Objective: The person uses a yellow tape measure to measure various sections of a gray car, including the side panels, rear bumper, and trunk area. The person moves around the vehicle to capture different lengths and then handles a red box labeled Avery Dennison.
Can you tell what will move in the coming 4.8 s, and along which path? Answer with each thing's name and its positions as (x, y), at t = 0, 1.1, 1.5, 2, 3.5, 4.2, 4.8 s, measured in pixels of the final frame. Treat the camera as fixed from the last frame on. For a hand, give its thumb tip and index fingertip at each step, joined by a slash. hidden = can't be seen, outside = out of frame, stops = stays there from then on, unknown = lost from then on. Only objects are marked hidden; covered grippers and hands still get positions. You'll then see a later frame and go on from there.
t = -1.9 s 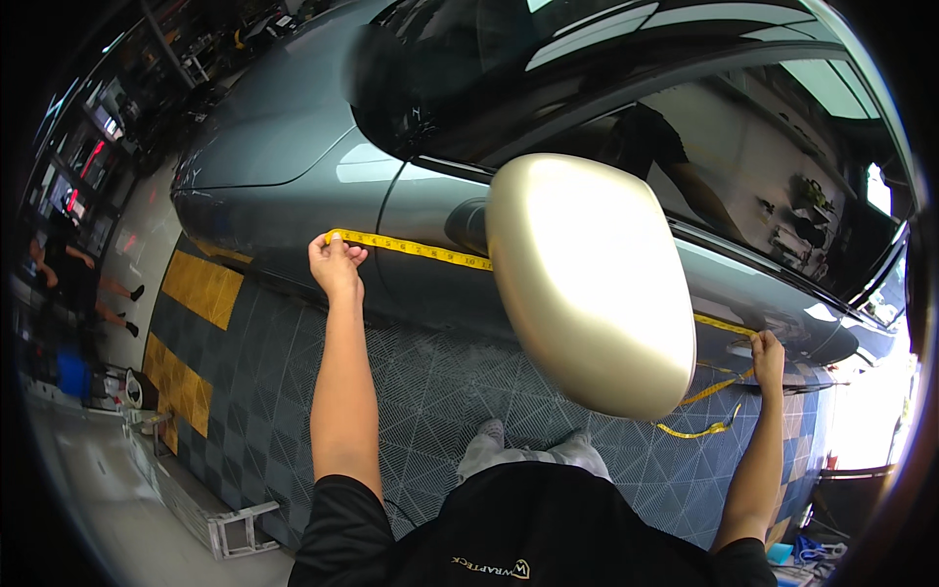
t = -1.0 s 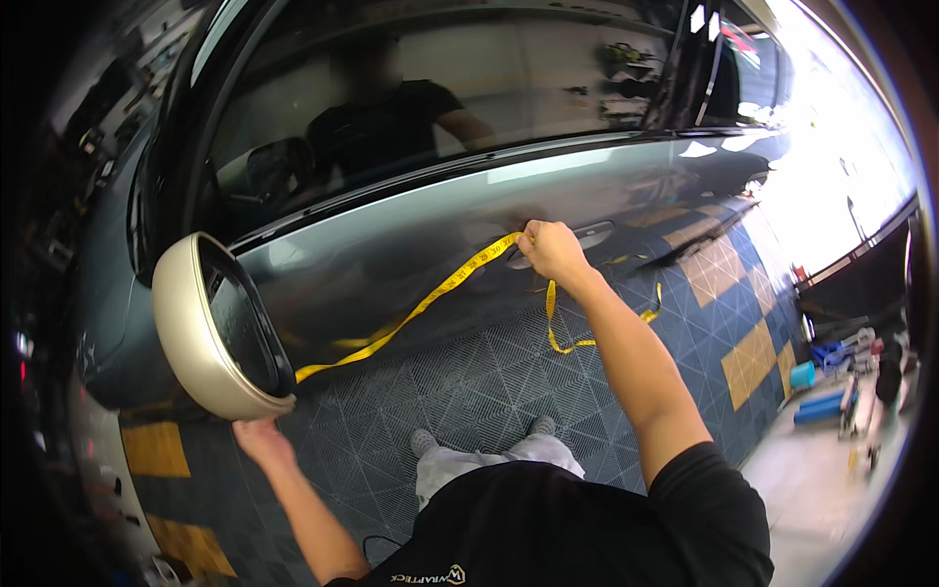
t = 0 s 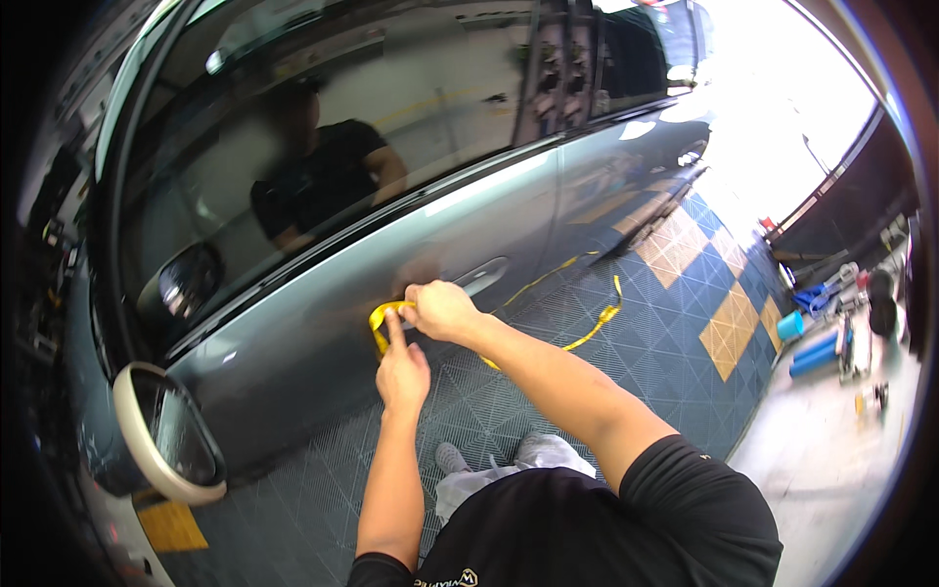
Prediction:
yellow tape measure: (381, 316) (562, 216) (617, 197) (637, 179) (714, 124) (722, 110) (713, 108)
left hand: (414, 348)/(384, 311) (355, 371)/(322, 349) (606, 228)/(590, 197) (619, 206)/(609, 176) (721, 140)/(714, 123) stops
right hand: (407, 311)/(421, 307) (649, 167)/(651, 170) (645, 169)/(649, 175) (667, 180)/(661, 183) (717, 124)/(716, 127) (730, 100)/(727, 101) (711, 90)/(708, 89)

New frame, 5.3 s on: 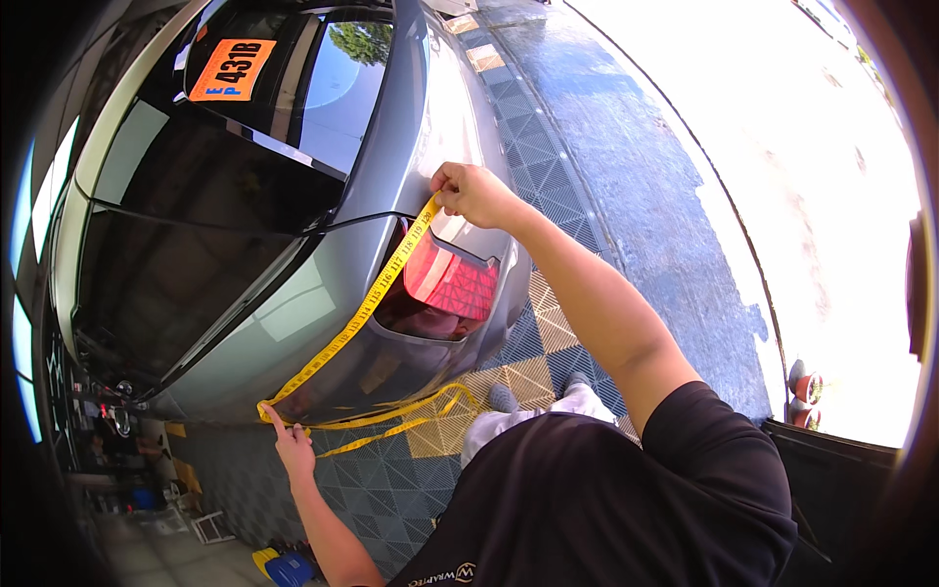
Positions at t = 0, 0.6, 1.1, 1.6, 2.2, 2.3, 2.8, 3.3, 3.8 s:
yellow tape measure: (364, 313) (361, 310) (353, 314) (397, 409) (474, 502) (509, 533) (535, 564) outside outside
left hand: (295, 428)/(261, 405) (294, 429)/(261, 405) (292, 430)/(259, 402) (332, 426)/(306, 404) (454, 534)/(458, 533) (443, 537)/(447, 532) (495, 570)/(494, 565) outside/(460, 586) outside
right hand: (441, 200)/(439, 193) (435, 198)/(437, 189) (433, 197)/(438, 190) (514, 393)/(510, 386) (611, 416)/(605, 414) (545, 455)/(539, 456) (556, 563)/(555, 552) outside (521, 586)/(522, 573)

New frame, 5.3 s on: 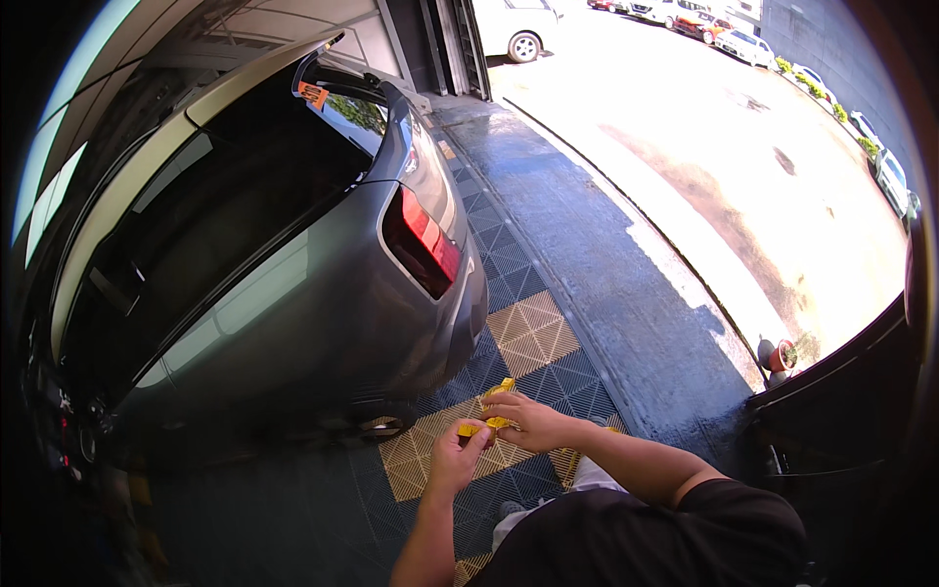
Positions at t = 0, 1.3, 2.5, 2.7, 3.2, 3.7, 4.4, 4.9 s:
yellow tape measure: (491, 421) (422, 165) (412, 221) (430, 226) (552, 359) (575, 418) (419, 542) outside
left hand: (485, 431)/(485, 427) (367, 146)/(363, 148) (345, 165)/(337, 169) (341, 173)/(332, 178) (419, 572)/(421, 582) (587, 476)/(582, 481) outside outside
right hand: (497, 429)/(485, 407) (476, 184)/(476, 191) (479, 262)/(480, 270) (519, 268)/(520, 275) (597, 262)/(597, 261) (518, 366)/(513, 362) (358, 480)/(360, 474) (297, 524)/(303, 517)

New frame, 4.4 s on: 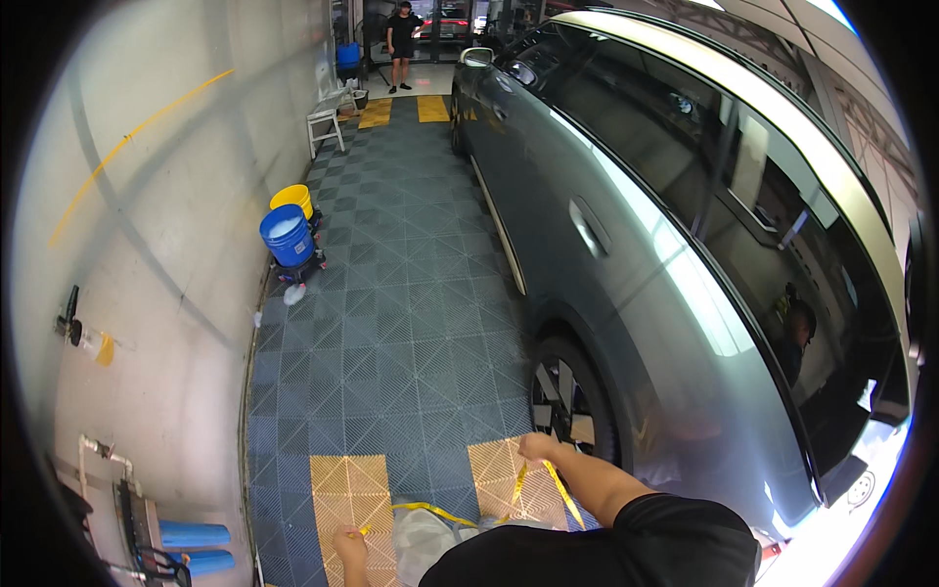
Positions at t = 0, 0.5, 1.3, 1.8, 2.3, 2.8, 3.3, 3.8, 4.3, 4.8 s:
yellow tape measure: (448, 517) (365, 335) (355, 143) (376, 132) (385, 107) (414, 101) (416, 76) (441, 75) (461, 64) (502, 62)
left hand: (358, 533)/(359, 532) (282, 330)/(282, 324) (347, 147)/(349, 146) (345, 104)/(347, 102) (361, 98)/(362, 97) (395, 81)/(396, 81) (405, 67)/(406, 67) (428, 58)/(430, 57) (450, 59)/(451, 59) (493, 62)/(494, 62)
right hand: (523, 454)/(528, 453) (460, 363)/(469, 369) (361, 142)/(363, 144) (423, 182)/(426, 187) (413, 108)/(414, 109) (420, 135)/(420, 139) (436, 85)/(437, 87) (441, 97)/(440, 98) (476, 64)/(478, 67) (508, 61)/(511, 63)

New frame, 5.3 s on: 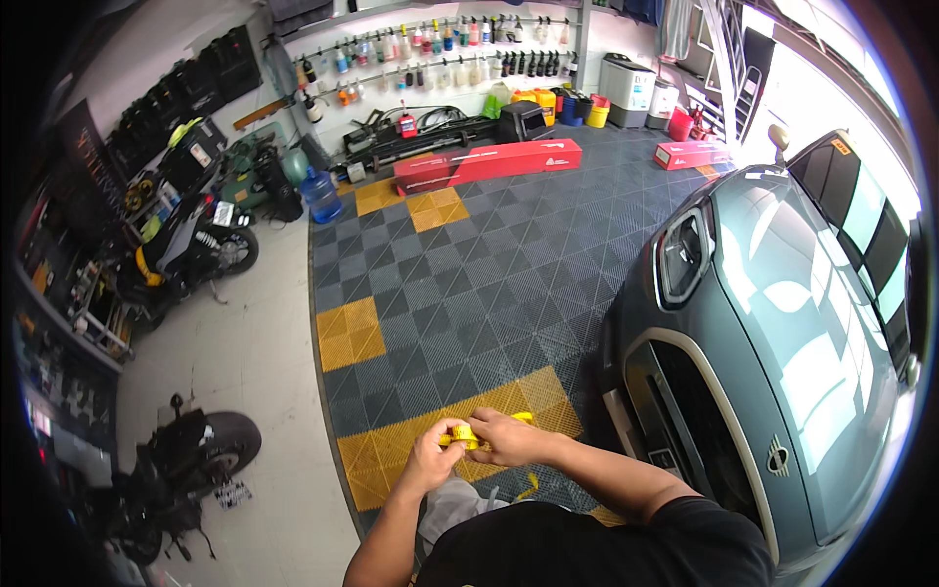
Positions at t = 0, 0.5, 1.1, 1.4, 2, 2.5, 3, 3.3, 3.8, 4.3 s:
yellow tape measure: (464, 436) (517, 235) (537, 112) (596, 109) (631, 87) (667, 136) (672, 125) (700, 126) (816, 178) hidden
left hand: (461, 441)/(463, 426) (451, 247)/(454, 241) (526, 164)/(527, 154) (548, 134)/(554, 140) (600, 129)/(599, 133) (580, 131)/(580, 132) (677, 124)/(676, 128) (702, 129)/(707, 134) (670, 157)/(668, 158) (608, 163)/(604, 168)
right hand: (477, 451)/(467, 423) (543, 230)/(543, 229) (539, 78)/(534, 78) (612, 84)/(609, 84) (632, 57)/(630, 57) (676, 96)/(677, 95) (674, 127)/(680, 127) (710, 130)/(716, 130) (825, 159)/(830, 155) (659, 143)/(659, 147)

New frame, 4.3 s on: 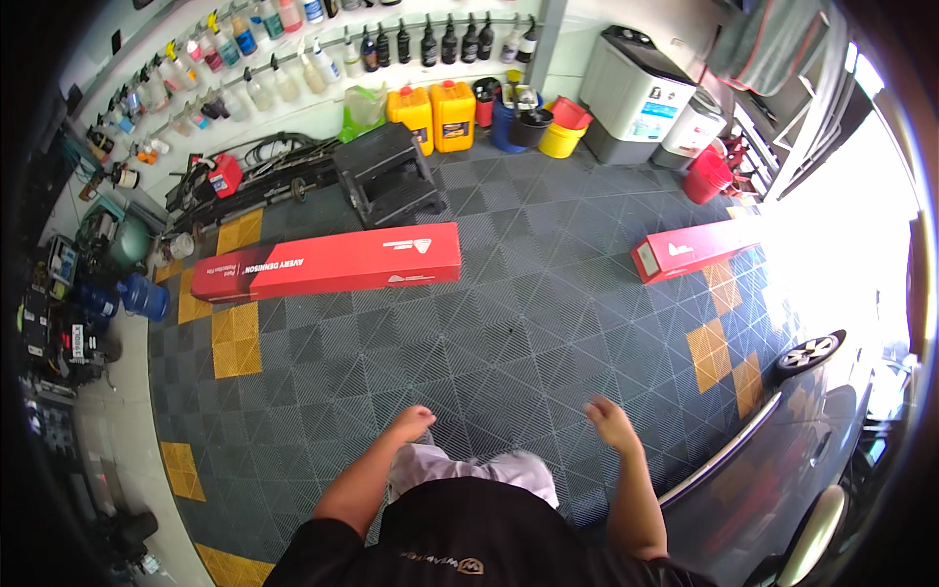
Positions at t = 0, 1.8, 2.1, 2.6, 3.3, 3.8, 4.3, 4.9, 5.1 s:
long red Avery Dennison box: (330, 263) (367, 260) (360, 266) (360, 273) (359, 207) (215, 142) (176, 125) (221, 137) (220, 145)
left hand: (435, 418)/(430, 416) (412, 311)/(421, 314) (429, 295)/(436, 294) (423, 311)/(429, 309) (379, 298)/(386, 298) (236, 151)/(239, 158) (193, 125)/(206, 128) (213, 153)/(232, 148) (208, 167)/(228, 161)
right hand: (591, 411)/(595, 403) (456, 242)/(456, 253) (457, 249)/(454, 255) (443, 269)/(450, 275) (409, 213)/(417, 225) (303, 64)/(290, 74) (254, 55)/(247, 59) (251, 81)/(258, 76) (248, 93)/(255, 86)

